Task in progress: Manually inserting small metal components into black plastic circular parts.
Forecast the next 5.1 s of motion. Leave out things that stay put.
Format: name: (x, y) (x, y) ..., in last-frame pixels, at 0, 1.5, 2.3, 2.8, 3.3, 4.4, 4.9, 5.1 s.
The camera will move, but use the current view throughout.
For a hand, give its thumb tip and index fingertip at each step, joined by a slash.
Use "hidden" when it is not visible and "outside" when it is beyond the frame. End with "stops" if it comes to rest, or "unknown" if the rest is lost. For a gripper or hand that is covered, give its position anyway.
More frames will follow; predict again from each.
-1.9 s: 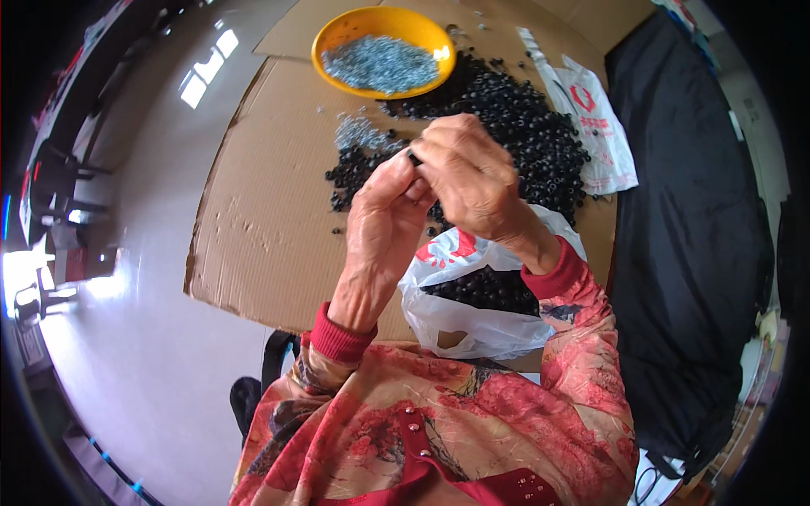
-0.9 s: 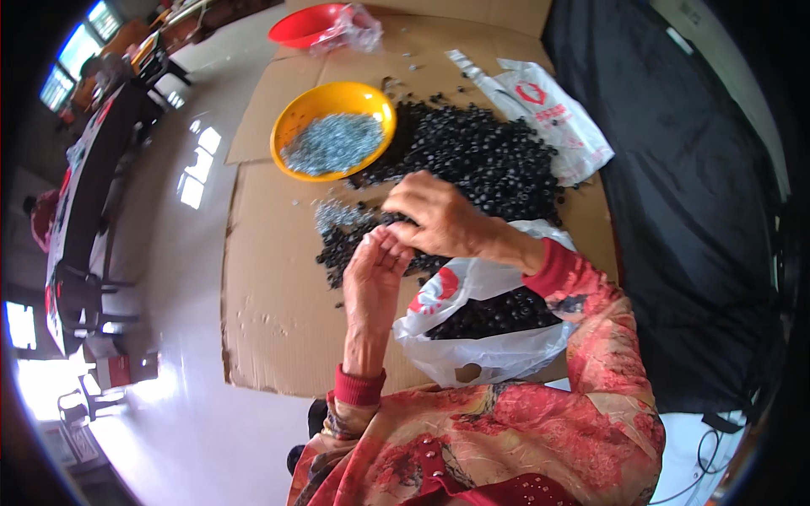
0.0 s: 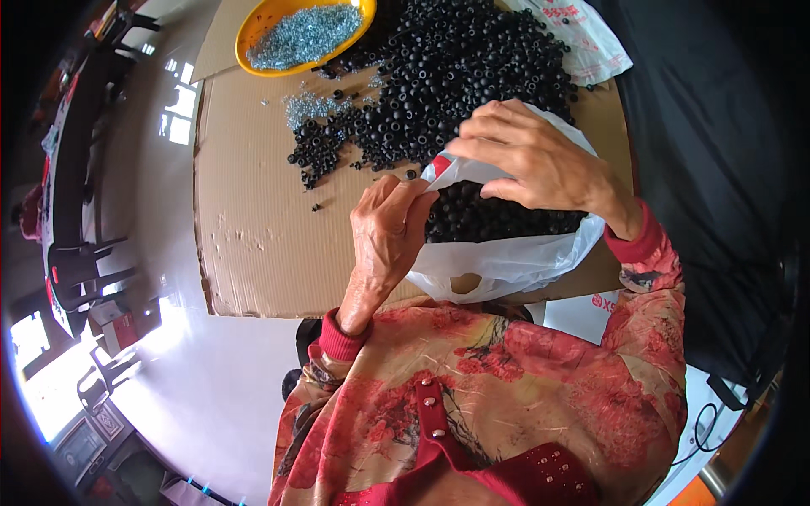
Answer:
white plastic bag of black parts: (504, 220) (471, 220) stops
round black plastic part: hidden hidden (316, 116) (329, 118) (332, 122) (302, 131) (296, 123) (301, 117)
small silver metal component: hidden hidden hidden hidden hidden hidden (321, 94) (297, 114)
left hand: (427, 197)/(423, 191) (334, 190)/(330, 178) (305, 131)/(322, 116) (308, 131)/(331, 117) (318, 133)/(335, 122) (291, 140)/(307, 129) (283, 134)/(301, 114) (290, 129)/(300, 110)
right hand: (488, 185)/(460, 150) (353, 81)/(348, 78) (323, 122)/(306, 105) (339, 126)/(318, 108) (339, 118)/(317, 95) (378, 77)/(382, 73) (328, 93)/(330, 84) (308, 108)/(307, 99)

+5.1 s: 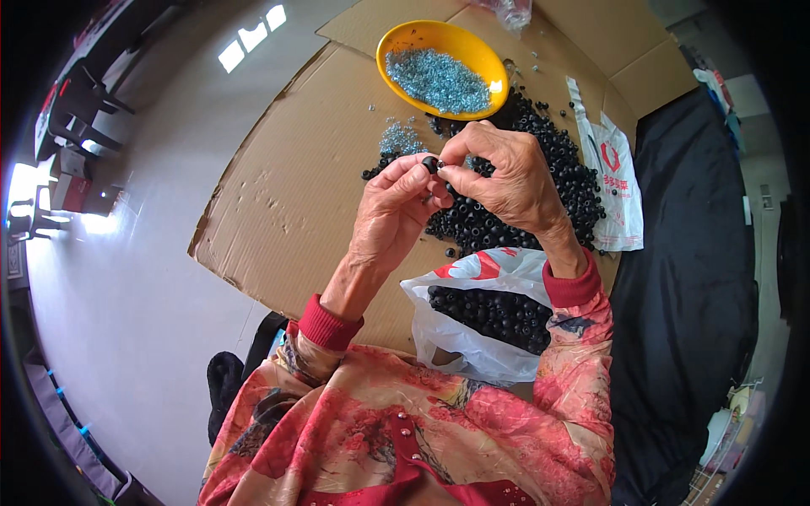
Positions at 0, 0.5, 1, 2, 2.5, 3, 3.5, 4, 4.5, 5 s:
round black plastic part: (430, 164) (432, 167) (427, 162) (374, 134) (415, 148) (440, 161) (433, 156) (442, 157) (442, 161) (454, 173)
small black plastic insert: hidden hidden hidden hidden (466, 135) (477, 147) (463, 148) (454, 156) (455, 159) (464, 173)
left hand: (417, 167)/(431, 157) (420, 175)/(433, 160) (414, 165)/(436, 159) (356, 135)/(380, 131) (397, 145)/(421, 144) (419, 158)/(448, 156) (411, 155)/(445, 150) (420, 162)/(440, 152) (417, 161)/(433, 167) (430, 168)/(452, 172)
right hand: (451, 167)/(458, 162) (452, 167)/(454, 158) (441, 163)/(445, 152) (447, 156)/(447, 152) (471, 139)/(460, 127) (487, 150)/(475, 131) (469, 157)/(462, 138) (457, 168)/(459, 141) (457, 171)/(461, 150) (472, 174)/(470, 162)

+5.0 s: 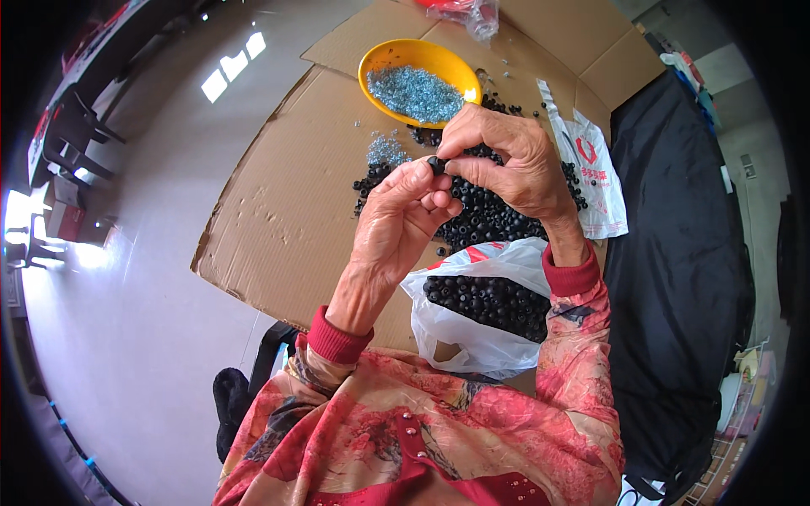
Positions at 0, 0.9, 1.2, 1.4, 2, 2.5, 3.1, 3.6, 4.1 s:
round black plastic part: (435, 166) (440, 167) (440, 167) (440, 165) (437, 167) (440, 167) (455, 178) hidden hidden
left hand: (414, 163)/(434, 167) (420, 168)/(438, 162) (419, 169)/(435, 163) (420, 170)/(437, 164) (418, 172)/(433, 162) (424, 172)/(440, 162) (439, 180)/(461, 169) (369, 161)/(382, 157) (379, 164)/(389, 163)
right hand: (451, 164)/(448, 153) (456, 159)/(450, 152) (457, 157)/(453, 150) (456, 159)/(453, 151) (452, 164)/(454, 154) (448, 180)/(452, 158) (465, 184)/(470, 168) (506, 270)/(512, 258) (439, 190)/(432, 188)

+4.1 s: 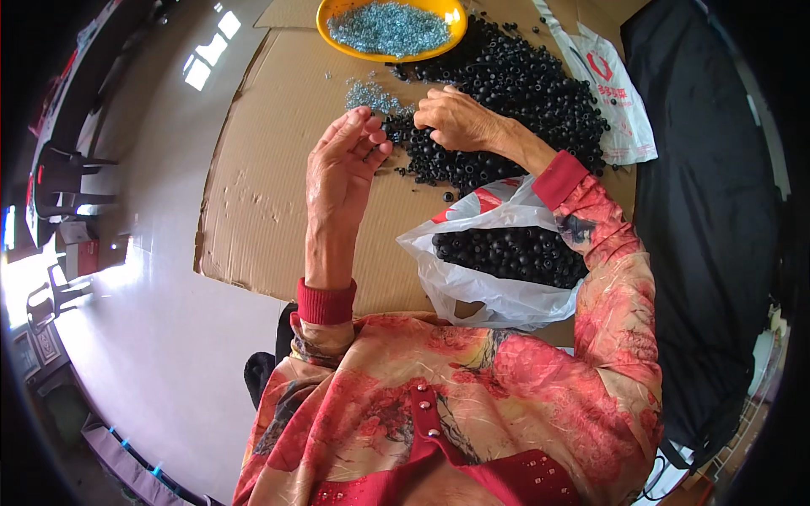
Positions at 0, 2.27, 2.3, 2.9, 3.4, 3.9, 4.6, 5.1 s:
round black plastic part: hidden (374, 121) (379, 120) (335, 98) (342, 99) (371, 105) (384, 108) (329, 100)
left hand: (351, 117)/(364, 112) (351, 119)/(379, 108) (355, 119)/(383, 109) (317, 106)/(336, 98) (327, 106)/(348, 100) (356, 109)/(374, 103) (374, 113)/(386, 101) (310, 113)/(333, 102)
right hand: (438, 128)/(429, 127) (400, 131)/(384, 104) (398, 137)/(375, 109) (426, 74)/(424, 72) (422, 105)/(418, 101) (410, 92)/(412, 86) (388, 111)/(393, 100) (422, 129)/(416, 124)

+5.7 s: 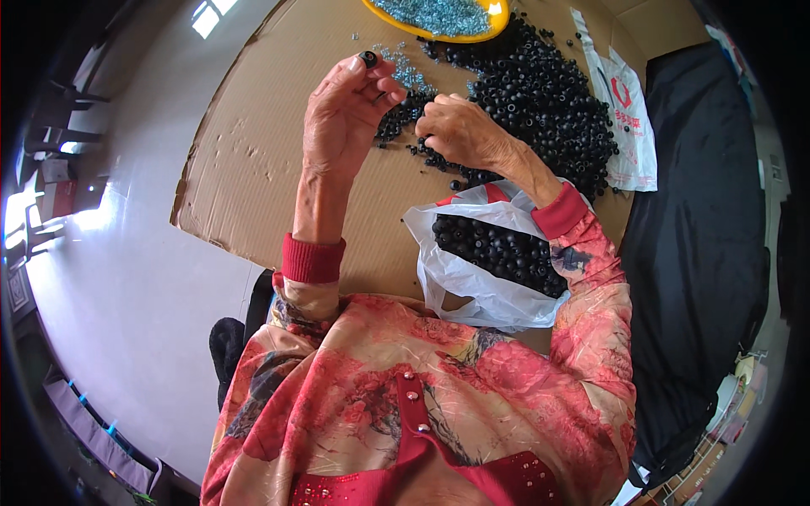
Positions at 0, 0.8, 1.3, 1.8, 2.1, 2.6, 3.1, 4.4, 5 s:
round black plastic part: (368, 58) (372, 60) (417, 69) (431, 74) (442, 74) (448, 75) (455, 69) (471, 75) (466, 87)
small black plastic insert: hidden (418, 120) (433, 62) (443, 72) (456, 70) (459, 67) hidden hidden hidden
left hand: (345, 65)/(373, 61) (353, 69)/(376, 63) (396, 78)/(415, 61) (416, 81)/(432, 68) (411, 74)/(439, 70) (413, 75)/(446, 70) (420, 70)/(446, 63) (439, 75)/(462, 70) (434, 88)/(455, 79)
right hand: (433, 136)/(430, 135) (428, 125)/(431, 120) (445, 65)/(443, 53) (464, 62)/(461, 61) (469, 65)/(455, 57) (471, 65)/(462, 54) (488, 57)/(471, 56) (488, 100)/(498, 72) (476, 100)/(488, 68)

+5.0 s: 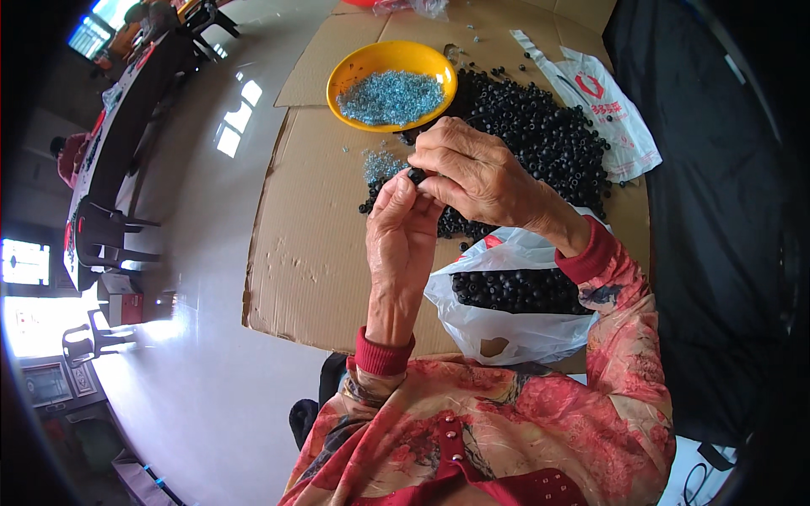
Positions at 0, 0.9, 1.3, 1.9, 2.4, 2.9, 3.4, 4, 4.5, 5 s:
round black plastic part: (416, 176) (458, 189) hidden hidden hidden hidden hidden hidden hidden hidden
round black plastic part: hidden hidden hidden hidden (413, 186) (408, 183) (410, 190) (414, 197) (416, 198) (421, 202)
left hand: (397, 185)/(412, 170) (379, 179)/(395, 167) (350, 190)/(362, 177) (354, 184)/(365, 177) (374, 186)/(385, 181) (394, 190)/(406, 182) (405, 197)/(406, 183) (414, 205)/(415, 191) stops
right hand: (426, 184)/(416, 159) (468, 198)/(470, 176) (509, 264)/(511, 249) (432, 195)/(431, 194) (421, 199)/(410, 183) (414, 194)/(399, 170) (422, 188)/(399, 165) (429, 191)/(409, 178) (433, 202)/(435, 190) (441, 202)/(443, 194)

